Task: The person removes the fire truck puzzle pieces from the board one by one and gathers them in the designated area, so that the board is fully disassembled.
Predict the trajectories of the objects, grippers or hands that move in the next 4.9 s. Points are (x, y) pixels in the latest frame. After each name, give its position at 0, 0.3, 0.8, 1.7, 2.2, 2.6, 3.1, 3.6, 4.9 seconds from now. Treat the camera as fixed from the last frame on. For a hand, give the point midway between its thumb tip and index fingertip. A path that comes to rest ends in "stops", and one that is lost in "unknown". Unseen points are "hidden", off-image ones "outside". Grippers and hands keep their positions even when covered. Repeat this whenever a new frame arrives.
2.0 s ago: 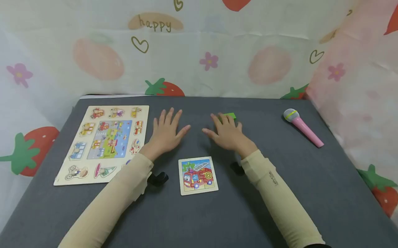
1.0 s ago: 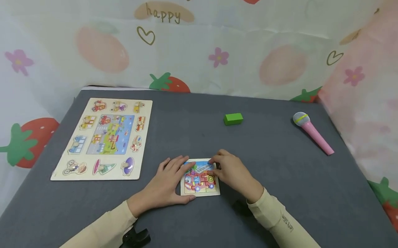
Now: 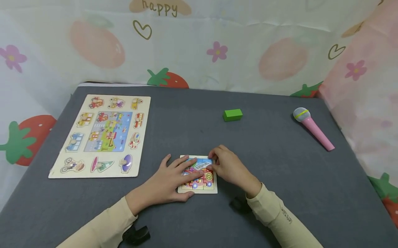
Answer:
blue ladder puzzle piece: (208, 163) (208, 163) (208, 163) (251, 158) (257, 158) stops
right hand: (206, 161) (206, 160) (206, 156) (245, 150) (252, 152) (246, 152) (207, 167) (205, 168) (205, 162)

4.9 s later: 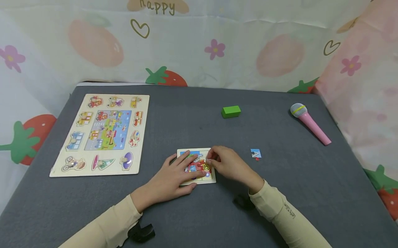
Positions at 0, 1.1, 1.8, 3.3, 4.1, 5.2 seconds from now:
red puzzle piece with yellow hose: (206, 166) (206, 166) (251, 165) (259, 170) stops
right hand: (205, 158) (205, 157) (248, 158) (252, 160) (205, 170) (205, 171)

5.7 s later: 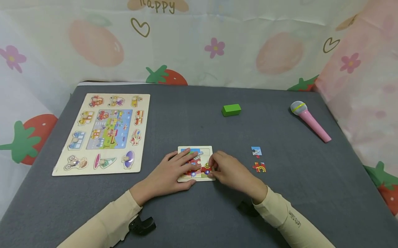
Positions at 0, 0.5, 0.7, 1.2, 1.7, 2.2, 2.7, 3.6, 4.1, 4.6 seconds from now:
corner puzzle piece with rear wheel: (207, 171) (214, 170) (239, 165) (265, 184) stops
right hand: (206, 168) (215, 164) (237, 161) (260, 176) (259, 178) (253, 166) (208, 154) (200, 154) stops

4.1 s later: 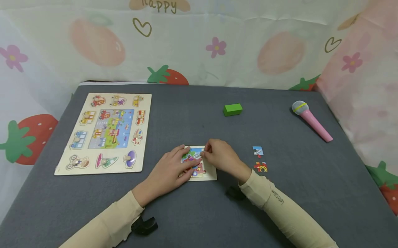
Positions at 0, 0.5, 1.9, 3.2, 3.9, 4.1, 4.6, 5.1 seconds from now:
blue and green puzzle piece: (197, 152) (197, 152) (244, 146) (239, 149) stops
red and light blue puzzle piece: (198, 162) (198, 162) (198, 162) (198, 162) (196, 162) (196, 163) (197, 162) (214, 153)
right hand: (201, 152) (199, 152) (245, 145) (228, 149) (197, 159) (196, 159) (197, 155) (214, 146)

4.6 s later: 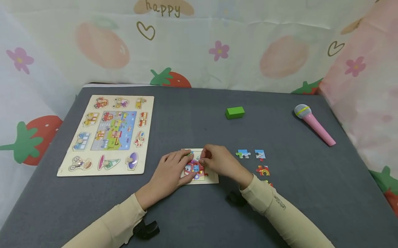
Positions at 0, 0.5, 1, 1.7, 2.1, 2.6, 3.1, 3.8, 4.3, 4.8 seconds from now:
red and light blue puzzle piece: (198, 165) (216, 156) (249, 168) stops
right hand: (199, 158) (216, 149) (245, 160) (245, 166) (245, 168) (230, 168) (202, 172) (200, 172) (200, 170) (205, 168)

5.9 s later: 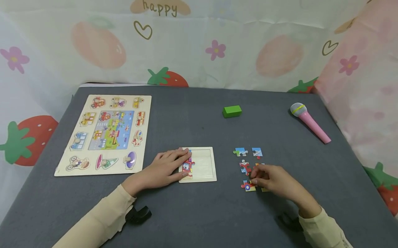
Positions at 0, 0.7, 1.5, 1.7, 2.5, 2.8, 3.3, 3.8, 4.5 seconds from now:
green tree corner puzzle piece: hidden hidden (186, 155) (185, 155) (186, 154) (186, 155) (185, 154) (217, 145) (225, 154)
right hand: (246, 177) (240, 176) (190, 155) (188, 156) (188, 149) (187, 148) (188, 148) (215, 140) (225, 148)

